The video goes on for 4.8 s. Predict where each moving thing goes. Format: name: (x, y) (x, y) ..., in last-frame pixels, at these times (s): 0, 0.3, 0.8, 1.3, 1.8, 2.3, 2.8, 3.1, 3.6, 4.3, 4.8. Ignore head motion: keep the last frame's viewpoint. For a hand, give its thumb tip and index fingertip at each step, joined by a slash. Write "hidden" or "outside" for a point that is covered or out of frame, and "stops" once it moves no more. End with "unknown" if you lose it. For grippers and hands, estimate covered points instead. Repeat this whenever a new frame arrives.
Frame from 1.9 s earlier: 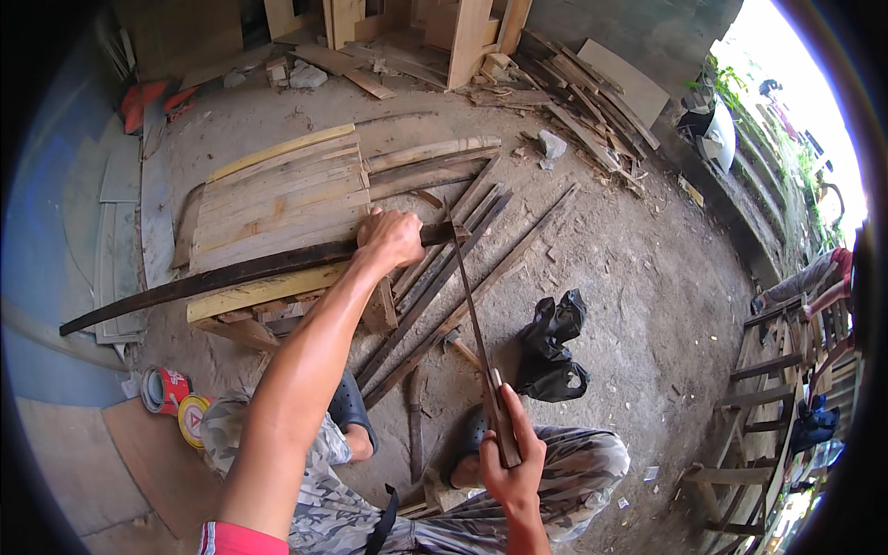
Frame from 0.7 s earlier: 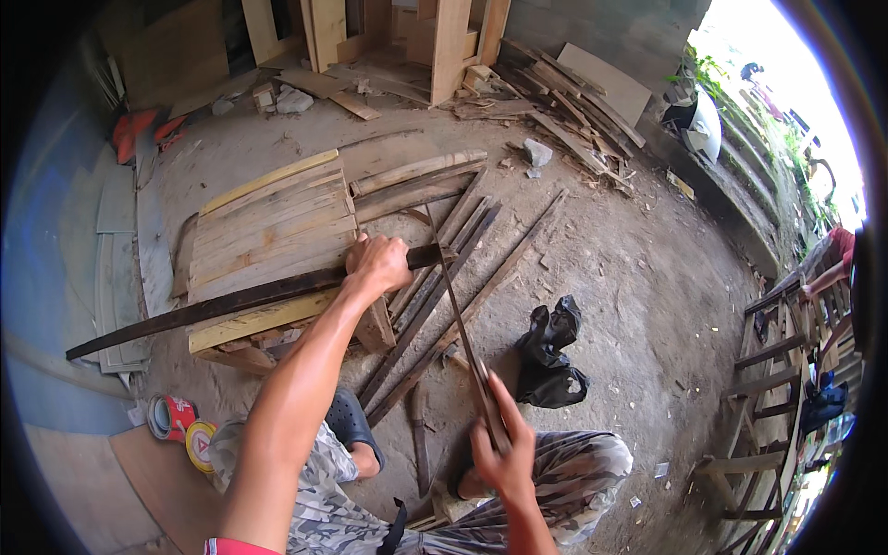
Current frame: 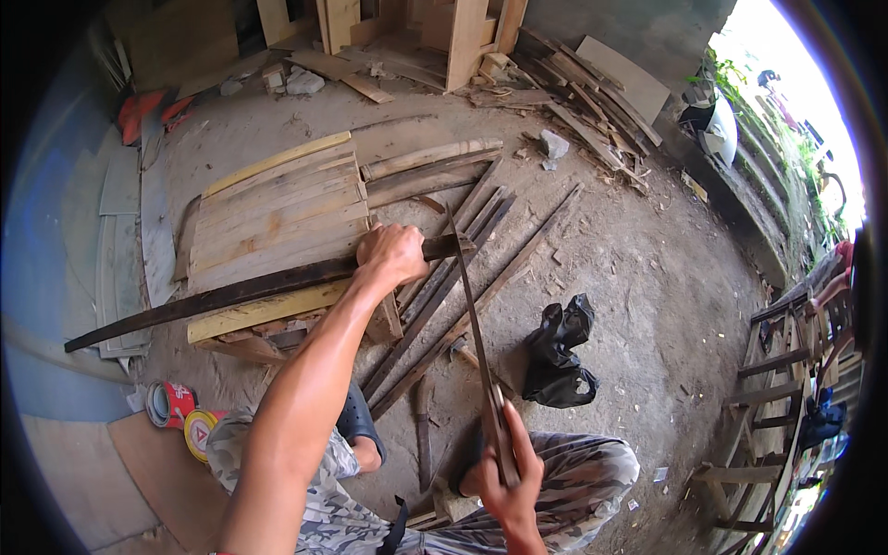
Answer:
hand saw with wooden handle: (479, 347) (473, 261) (479, 347) (474, 351) (485, 338) (480, 337) (482, 327) (460, 239) (476, 305) (481, 327) (479, 343)
left hand: (403, 261)/(406, 261) (412, 257)/(406, 252) (408, 257)/(406, 254) (406, 261)/(407, 254) (432, 268)/(405, 247) (432, 267)/(407, 247) (427, 264)/(413, 257) (414, 256)/(411, 257) (419, 257)/(412, 252) (416, 262)/(409, 261) (407, 254)/(406, 253)
right hand: (491, 443)/(512, 393) (475, 332)/(491, 280) (489, 432)/(509, 381) (483, 443)/(504, 400) (500, 436)/(516, 387) (493, 439)/(514, 388) (503, 424)/(518, 372) (475, 320)/(488, 272) (495, 394)/(511, 342) (493, 420)/(511, 367) (490, 439)/(508, 391)

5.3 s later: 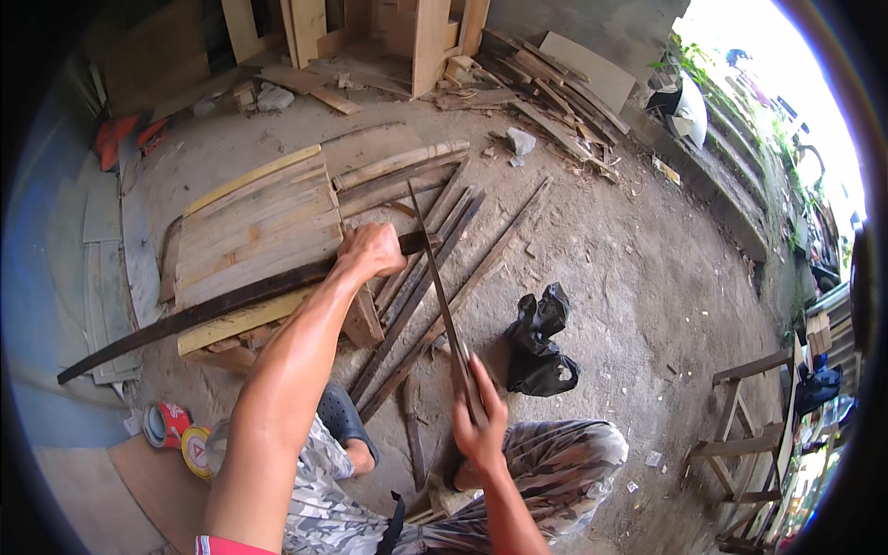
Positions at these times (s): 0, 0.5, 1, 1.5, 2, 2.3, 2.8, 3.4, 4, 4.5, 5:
hand saw with wooden handle: (444, 308) (429, 260) (447, 302) (449, 339) (433, 247) (455, 321) (431, 258) (446, 305) (460, 340) (446, 295) (433, 248)
right hand: (462, 398)/(477, 353) (446, 333)/(459, 281) (460, 386)/(474, 333) (470, 437)/(484, 388) (450, 312)/(458, 266) (481, 406)/(487, 351) (449, 329)/(459, 276) (467, 397)/(482, 340) (482, 439)/(498, 384) (467, 375)/(479, 320) (457, 322)/(465, 274)

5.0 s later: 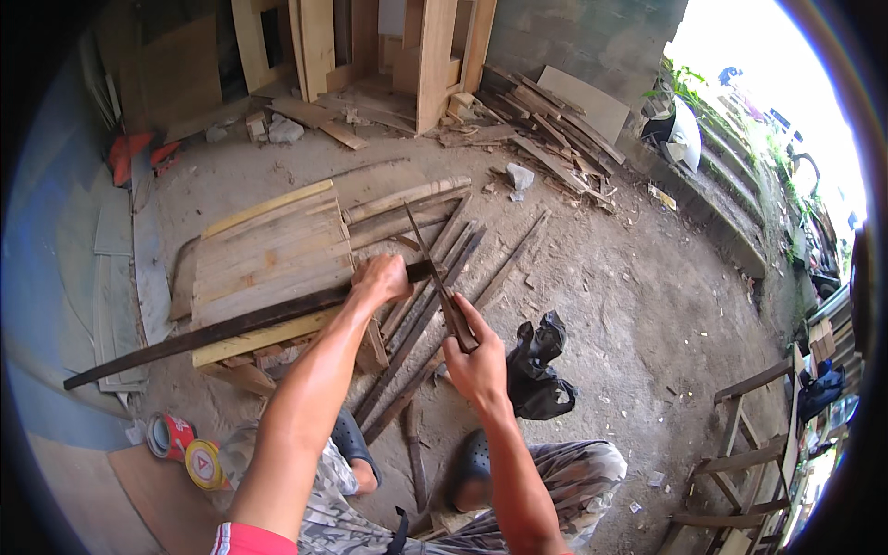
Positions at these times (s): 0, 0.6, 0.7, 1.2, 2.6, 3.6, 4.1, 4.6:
hand saw with wooden handle: (437, 280) (456, 329) (441, 294) (460, 352) (441, 296) (469, 397) (444, 322) (427, 266)
long dark wooden strip: (247, 319) (257, 322) (254, 321) (257, 323) (253, 320) (266, 311) (261, 316) (254, 318)
right hand: (458, 347)/(466, 303) (482, 405)/(489, 358) (464, 362)/(470, 318) (484, 432)/(493, 384) (461, 358)/(469, 311) (487, 490)/(500, 440) (463, 395)/(475, 347) (442, 318)/(451, 279)

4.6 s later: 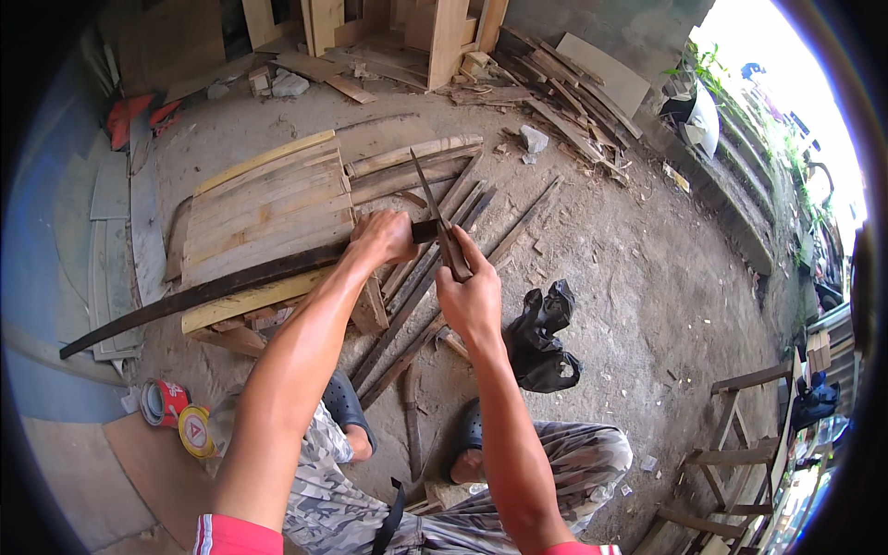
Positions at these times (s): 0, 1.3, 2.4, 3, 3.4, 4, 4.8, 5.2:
hand saw with wooden handle: (438, 222) (451, 261) (452, 256) (449, 253) (447, 228) (430, 192) (440, 204) (434, 191)
long dark wooden strip: (250, 275) (254, 268) (239, 282) (250, 281) (261, 256) (271, 234) (262, 251) (252, 240)
left hand: (404, 242)/(396, 241) (410, 249)/(395, 245) (336, 266)/(302, 255) (415, 260)/(391, 232) (410, 228)/(383, 205) (401, 211)/(382, 198) (413, 236)/(396, 234) (407, 233)/(389, 227)
right hand: (451, 279)/(463, 238) (468, 327)/(482, 277) (467, 326)/(476, 277) (462, 332)/(476, 281) (460, 304)/(473, 253) (453, 259)/(460, 215) (453, 251)/(459, 210) (450, 248)/(456, 200)

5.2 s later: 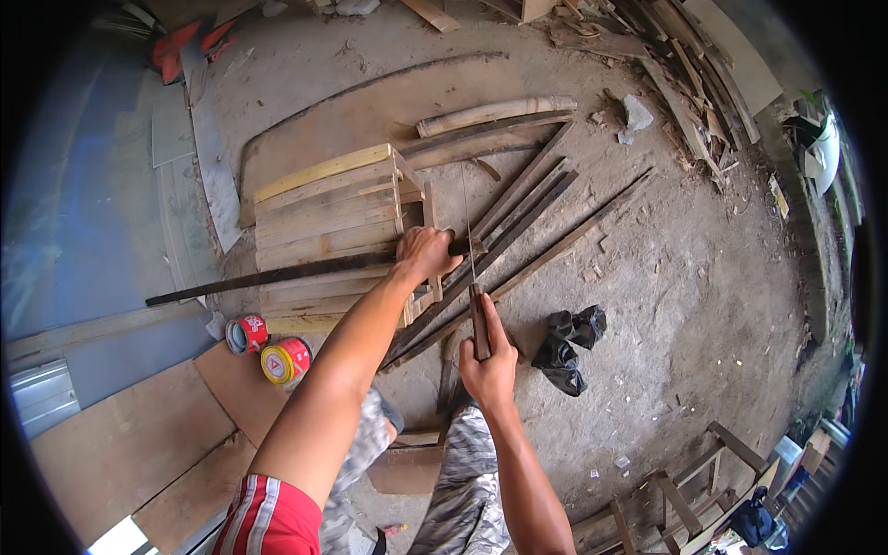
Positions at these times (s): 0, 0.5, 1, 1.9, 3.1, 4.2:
hand saw with wooden handle: (473, 275) (473, 282) (477, 297) (471, 243) (474, 257) (478, 297)
left hand: (457, 259)/(442, 247) (455, 260)/(441, 253) (461, 272)/(448, 263) stops
right hand: (471, 342)/(490, 292) (471, 342)/(490, 294) (479, 380)/(501, 329) (474, 307)/(491, 265) (481, 321)/(496, 278) (481, 368)/(500, 319)

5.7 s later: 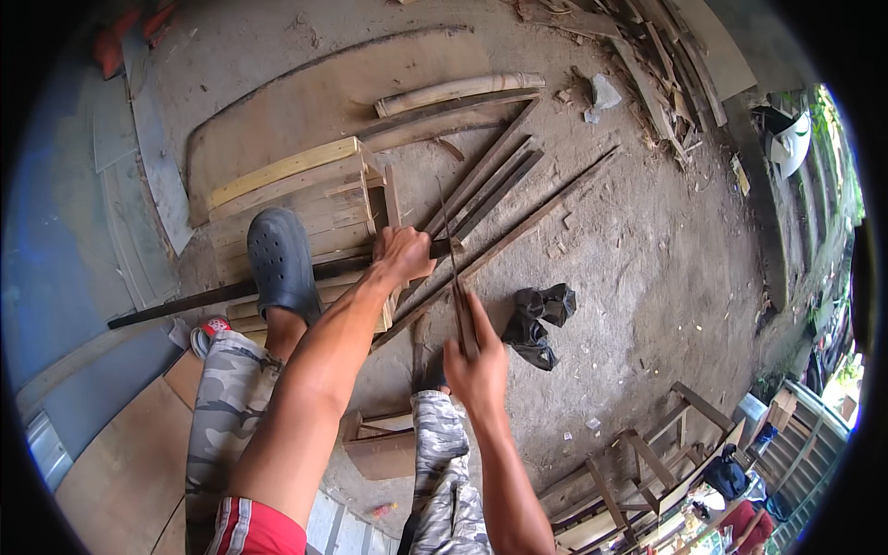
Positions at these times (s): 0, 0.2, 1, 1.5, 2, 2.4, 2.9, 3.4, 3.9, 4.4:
hand saw with wooden handle: (455, 275) (466, 315) (457, 245) (460, 256) (466, 309) (466, 327) (458, 278) (454, 254) (453, 246) (456, 262)
right hand: (458, 334)/(478, 288) (471, 401)/(490, 350) (456, 307)/(469, 265) (465, 319)/(478, 279) (465, 386)/(486, 333) (468, 422)/(489, 362) (463, 359)/(477, 307) (454, 305)/(470, 263) (445, 288)/(463, 253) (452, 315)/(469, 278)

